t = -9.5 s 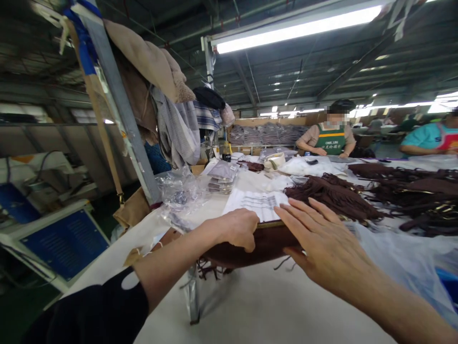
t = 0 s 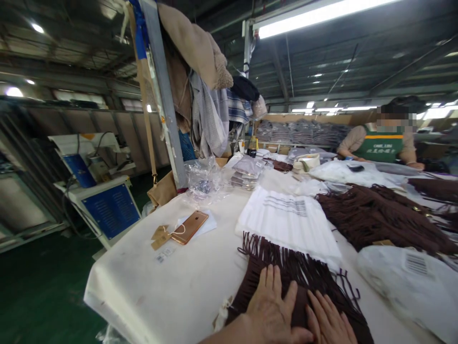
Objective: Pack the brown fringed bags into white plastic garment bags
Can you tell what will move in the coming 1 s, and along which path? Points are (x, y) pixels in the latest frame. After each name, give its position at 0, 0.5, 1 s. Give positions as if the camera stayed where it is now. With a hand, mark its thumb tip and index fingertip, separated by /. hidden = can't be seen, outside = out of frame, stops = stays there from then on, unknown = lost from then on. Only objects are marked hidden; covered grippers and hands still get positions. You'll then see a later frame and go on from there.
brown fringed bag: (297, 296) (304, 310) (299, 308)
left hand: (317, 338)/(295, 283) (294, 304)/(297, 281) (255, 248)/(252, 265)

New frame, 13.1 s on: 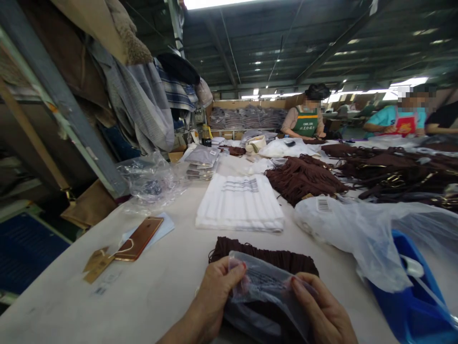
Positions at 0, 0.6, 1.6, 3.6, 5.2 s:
small translucent wrapping sheet: (263, 285) (260, 271) (251, 268) (239, 245) (239, 245)
left hand: (248, 265)/(245, 274) (232, 260)/(232, 267) (245, 319)/(247, 312) (228, 224)/(232, 211) (237, 214)/(231, 211)
right hand: (294, 280)/(288, 287) (282, 261)/(281, 266) (272, 288)/(255, 276) (275, 228)/(276, 227) (253, 202)/(257, 205)

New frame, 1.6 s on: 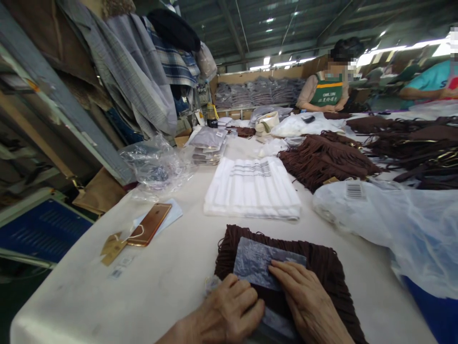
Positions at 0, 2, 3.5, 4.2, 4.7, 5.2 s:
small translucent wrapping sheet: (266, 265) (251, 239) stops
white plastic garment bag: (253, 187) (253, 187) (250, 187) (254, 182) (254, 181) (262, 183)
left hand: (259, 317)/(261, 308) (238, 211)/(241, 197) (248, 200)/(240, 197) (215, 191)/(222, 193) (262, 203)/(258, 191) (233, 195)/(232, 197)
right hand: (289, 283)/(269, 269) (292, 217)/(292, 216) (265, 188)/(269, 191) (284, 195)/(277, 194) (299, 199)/(289, 201) (300, 209)/(289, 209)

